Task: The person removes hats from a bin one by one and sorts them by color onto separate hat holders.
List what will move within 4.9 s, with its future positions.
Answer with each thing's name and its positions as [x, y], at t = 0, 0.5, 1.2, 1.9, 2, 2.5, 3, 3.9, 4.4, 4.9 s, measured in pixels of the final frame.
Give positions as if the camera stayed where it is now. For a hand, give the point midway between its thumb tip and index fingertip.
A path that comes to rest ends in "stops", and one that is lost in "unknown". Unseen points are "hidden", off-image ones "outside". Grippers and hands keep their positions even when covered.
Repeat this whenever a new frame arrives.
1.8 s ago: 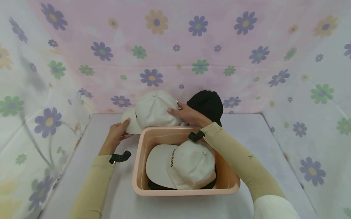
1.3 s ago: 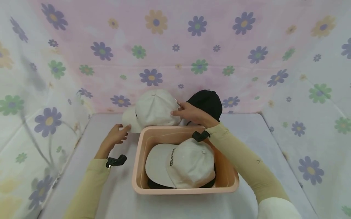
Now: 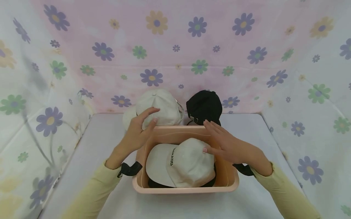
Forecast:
white cap with black lettering: [183, 163] [183, 163] [183, 163] [185, 166] [185, 167] [185, 167] [185, 166] [189, 158] [185, 139] [165, 110]
left hand: [155, 114] [182, 128] [201, 145] [202, 151] [203, 152] [200, 154] [200, 152] [196, 136] [178, 115] [154, 86]
right hand: [200, 136] [210, 153] [212, 153] unknown

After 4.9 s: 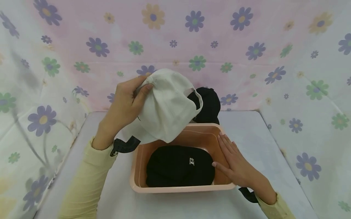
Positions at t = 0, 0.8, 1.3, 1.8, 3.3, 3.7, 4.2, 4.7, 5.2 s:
white cap with black lettering: [161, 108] [155, 104] [154, 105] [154, 106] [150, 104] [149, 104] [149, 104] [148, 100] [150, 94]
left hand: [151, 82] [162, 83] [163, 89] [162, 93] [110, 105] [110, 110] [121, 112] [115, 105] [117, 102]
right hand: [211, 150] [211, 150] [212, 149] [212, 149] [182, 121] [167, 92] [168, 97] [169, 94] [170, 83]

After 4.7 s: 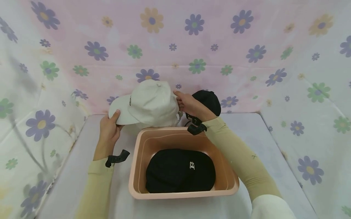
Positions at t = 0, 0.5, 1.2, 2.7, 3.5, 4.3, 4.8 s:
white cap with black lettering: [148, 103] [149, 98] [150, 108] [149, 109] stops
left hand: [115, 108] [116, 105] [121, 115] [128, 120] [125, 118] [125, 120] [125, 121]
right hand: [169, 97] [170, 86] [163, 102] [164, 110] [163, 107] [165, 110] [165, 110]

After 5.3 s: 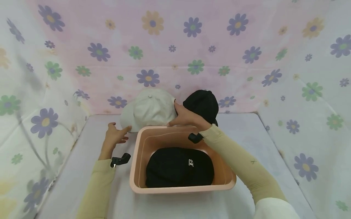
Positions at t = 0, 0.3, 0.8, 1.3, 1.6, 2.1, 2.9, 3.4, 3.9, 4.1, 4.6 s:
black cap with small white logo: [180, 168] [180, 168] [180, 168] [180, 168] [179, 169] [180, 170] [180, 169] [180, 168] [180, 166] [181, 165] [183, 161]
left hand: [119, 124] [120, 127] [139, 142] [143, 147] stops
right hand: [166, 111] [168, 116] [163, 153] [159, 165] [157, 165] [155, 167] [159, 167] [162, 165] [169, 161] [171, 158] [177, 151]

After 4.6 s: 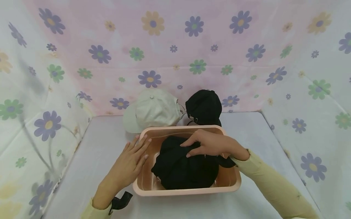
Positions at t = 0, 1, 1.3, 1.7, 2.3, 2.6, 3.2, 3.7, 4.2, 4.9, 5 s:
black cap with small white logo: [186, 163] [193, 151] [198, 138] [205, 129] [221, 108] [225, 101] [216, 102] [208, 104] [206, 105] stops
right hand: [180, 153] [195, 129] [205, 119] [215, 113] [234, 91] [235, 81] [222, 85] [210, 92] [203, 93] [201, 96] [201, 96]

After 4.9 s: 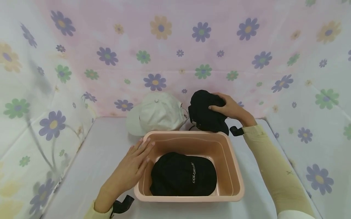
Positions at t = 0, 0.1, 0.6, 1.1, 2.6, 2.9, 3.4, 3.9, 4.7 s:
right hand: [206, 101] [205, 101] [209, 97] [230, 99] [231, 119] [234, 113] stops

